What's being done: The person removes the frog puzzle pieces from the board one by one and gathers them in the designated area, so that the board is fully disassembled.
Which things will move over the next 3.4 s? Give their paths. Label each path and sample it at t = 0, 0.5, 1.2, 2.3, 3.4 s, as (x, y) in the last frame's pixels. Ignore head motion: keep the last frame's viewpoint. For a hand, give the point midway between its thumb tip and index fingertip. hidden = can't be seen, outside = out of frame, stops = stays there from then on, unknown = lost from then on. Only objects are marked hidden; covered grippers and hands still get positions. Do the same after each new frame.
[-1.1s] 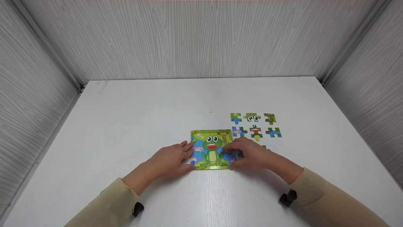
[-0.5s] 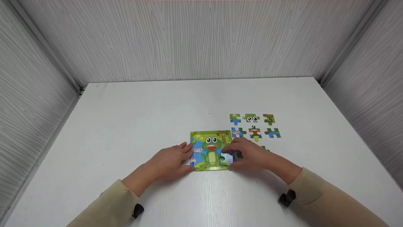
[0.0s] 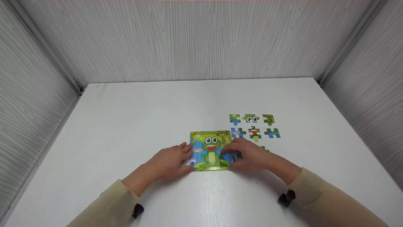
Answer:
blue and green corner puzzle piece: (227, 159) (228, 159) (228, 159) (272, 143) (277, 150)
right hand: (223, 158) (223, 159) (224, 156) (267, 139) (272, 147)

